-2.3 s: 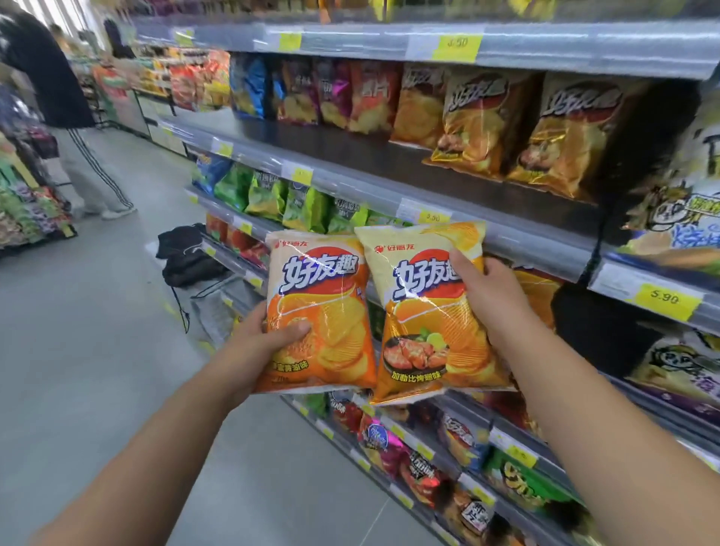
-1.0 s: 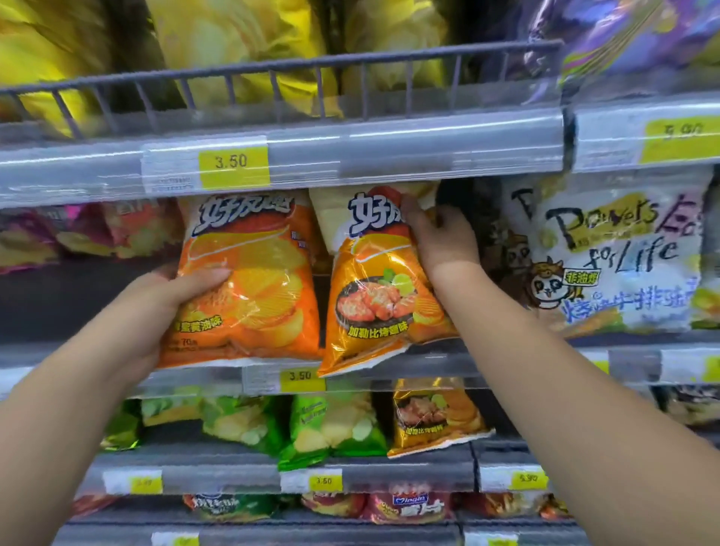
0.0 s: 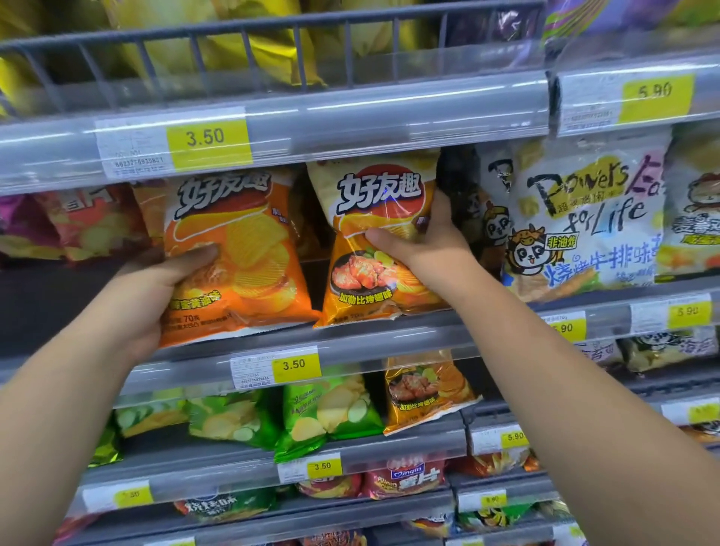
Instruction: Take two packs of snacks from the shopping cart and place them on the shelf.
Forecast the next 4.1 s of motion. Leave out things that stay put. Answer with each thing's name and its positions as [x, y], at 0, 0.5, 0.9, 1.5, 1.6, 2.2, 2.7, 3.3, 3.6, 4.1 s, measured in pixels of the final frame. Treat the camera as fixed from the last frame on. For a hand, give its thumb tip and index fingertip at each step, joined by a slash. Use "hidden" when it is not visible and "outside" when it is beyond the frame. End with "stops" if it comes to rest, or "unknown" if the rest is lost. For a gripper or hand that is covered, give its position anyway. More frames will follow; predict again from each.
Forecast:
orange honey butter chip bag: [233, 257] [238, 250] [245, 250] [260, 237] [260, 235] [257, 226] [258, 225] [262, 238] [262, 238] hidden
golden chicken wing chip bag: [379, 239] [379, 230] [383, 222] [388, 218] [386, 217] [385, 209] [384, 213] [385, 212] [385, 212] hidden
left hand: [220, 247]/[216, 240] [229, 242]/[211, 228] [236, 243]/[222, 229] [251, 230]/[234, 218] [253, 230]/[231, 218] [292, 283]/[281, 255] [287, 285]/[286, 262] [432, 417]/[435, 357] outside/[571, 497] outside
right hand: [369, 226]/[417, 186] [373, 213]/[420, 168] [365, 242]/[416, 175] [373, 242]/[433, 175] [372, 243]/[430, 173] [360, 253]/[378, 239] [372, 257]/[382, 244] [503, 411]/[530, 372] outside unknown

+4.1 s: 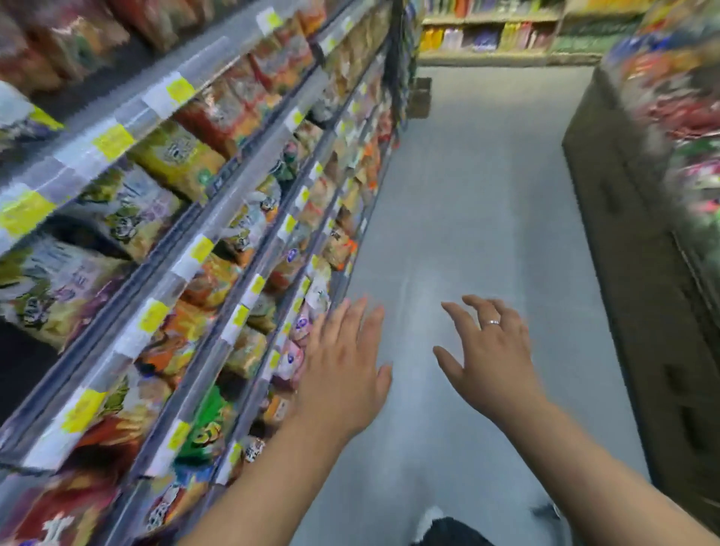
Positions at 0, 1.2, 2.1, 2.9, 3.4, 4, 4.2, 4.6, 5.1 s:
left hand: [395, 365]/[384, 306] outside outside outside outside outside outside outside outside
right hand: [449, 352]/[463, 309] outside outside outside outside outside outside outside outside

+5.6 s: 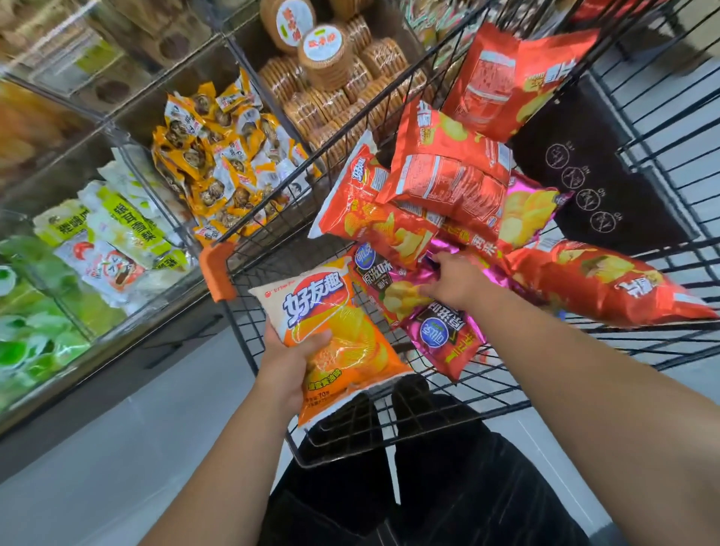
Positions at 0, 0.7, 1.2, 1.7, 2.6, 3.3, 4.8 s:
orange honey butter chip bag: [332, 340] [324, 341] [316, 337] [327, 331] [405, 420] hidden hidden
red kimchi chip bag: [371, 214] [364, 202] [399, 274] [411, 299] outside hidden hidden
left hand: [336, 332]/[299, 311] [327, 331]/[289, 317] [320, 330]/[288, 311] [331, 330]/[290, 288] [427, 495]/[390, 309] unknown
right hand: [411, 290]/[433, 261] [379, 239]/[406, 194] [411, 290]/[396, 266] [422, 263]/[406, 265] outside/[715, 504] unknown

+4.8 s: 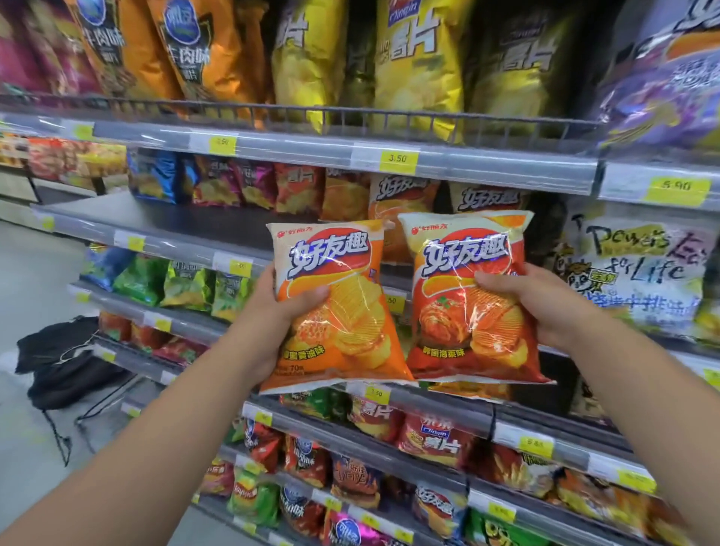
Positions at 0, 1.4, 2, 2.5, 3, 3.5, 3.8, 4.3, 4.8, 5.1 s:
orange honey butter chip bag: [334, 306] [298, 211] [321, 209] [326, 208] [310, 198] [294, 198] hidden hidden hidden hidden
red kimchi chip bag: [470, 298] [342, 236] [338, 235] [327, 229] [304, 213] [300, 209] [291, 205] [303, 204] [312, 202] [297, 196]
left hand: [332, 291]/[309, 260] [303, 196]/[293, 184] [322, 193]/[318, 189] [329, 196]/[317, 184] [322, 216]/[314, 192] [291, 183]/[290, 178] [298, 214]/[298, 195] [310, 212]/[299, 193] [319, 214]/[310, 192] [300, 227]/[289, 191]
right hand: [471, 273]/[473, 262] [358, 227]/[363, 232] [351, 224]/[364, 238] [346, 221]/[353, 228] [313, 194]/[337, 196] [300, 185]/[341, 189] [297, 189]/[325, 187] [321, 218]/[351, 185] [333, 218]/[357, 185] [330, 227]/[345, 195]

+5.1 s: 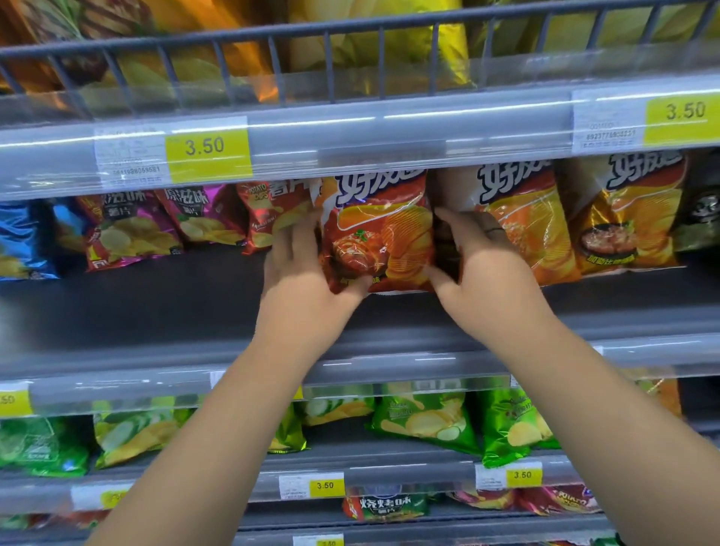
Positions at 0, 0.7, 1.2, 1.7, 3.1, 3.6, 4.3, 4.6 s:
red kimchi chip bag: [377, 229] [414, 268] stops
left hand: [370, 278]/[322, 217] outside unknown
right hand: [427, 265]/[438, 204] outside unknown

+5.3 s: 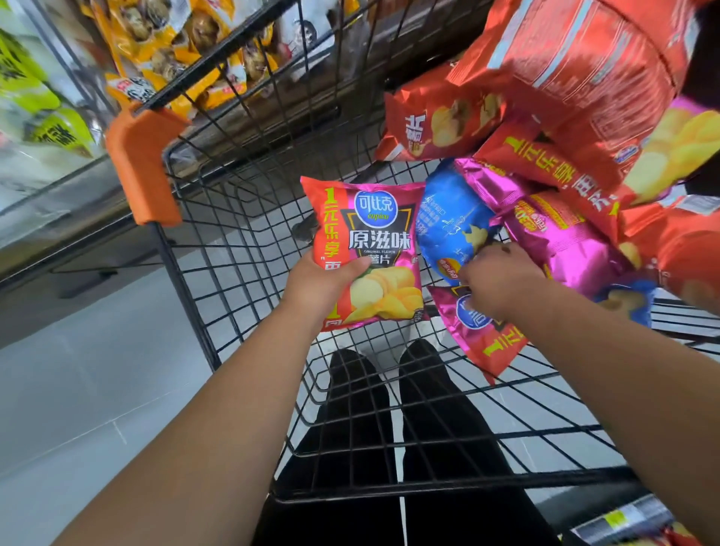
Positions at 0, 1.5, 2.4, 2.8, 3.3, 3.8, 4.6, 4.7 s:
pink and red Copico chip bag: [366, 251] [326, 217] hidden hidden hidden hidden hidden hidden
pink and red Copico chip bag: [481, 323] [524, 291] hidden hidden hidden hidden hidden hidden
left hand: [370, 256]/[354, 251] [355, 239]/[330, 218] unknown
right hand: [469, 294]/[467, 277] [548, 278]/[523, 199] unknown

